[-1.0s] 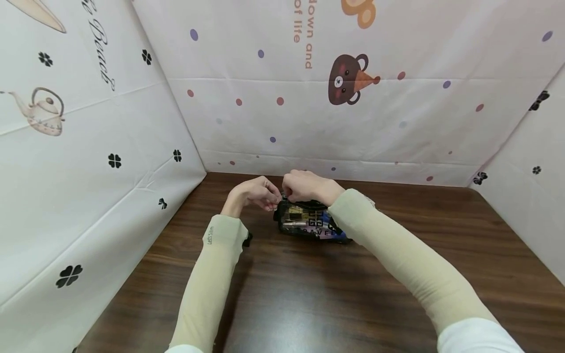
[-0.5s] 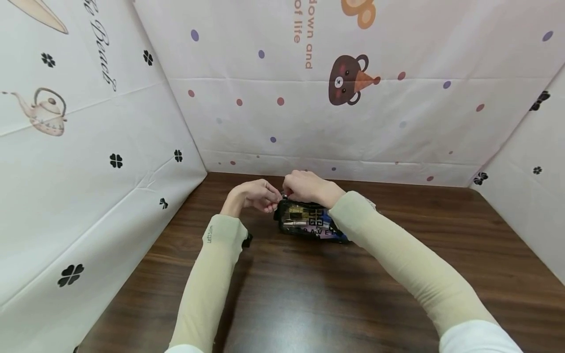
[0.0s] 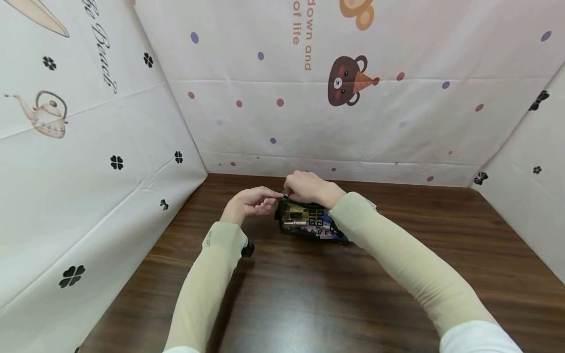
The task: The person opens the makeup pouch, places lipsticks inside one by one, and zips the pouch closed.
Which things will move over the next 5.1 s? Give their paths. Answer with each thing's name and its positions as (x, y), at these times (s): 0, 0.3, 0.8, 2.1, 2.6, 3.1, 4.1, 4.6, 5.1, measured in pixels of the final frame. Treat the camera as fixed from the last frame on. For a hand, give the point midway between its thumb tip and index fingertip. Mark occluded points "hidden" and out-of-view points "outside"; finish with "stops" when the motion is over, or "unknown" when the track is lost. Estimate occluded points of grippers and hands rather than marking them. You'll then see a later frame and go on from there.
left hand: (278, 198) (280, 194) (285, 194) (283, 203) (281, 210) (281, 212) stops

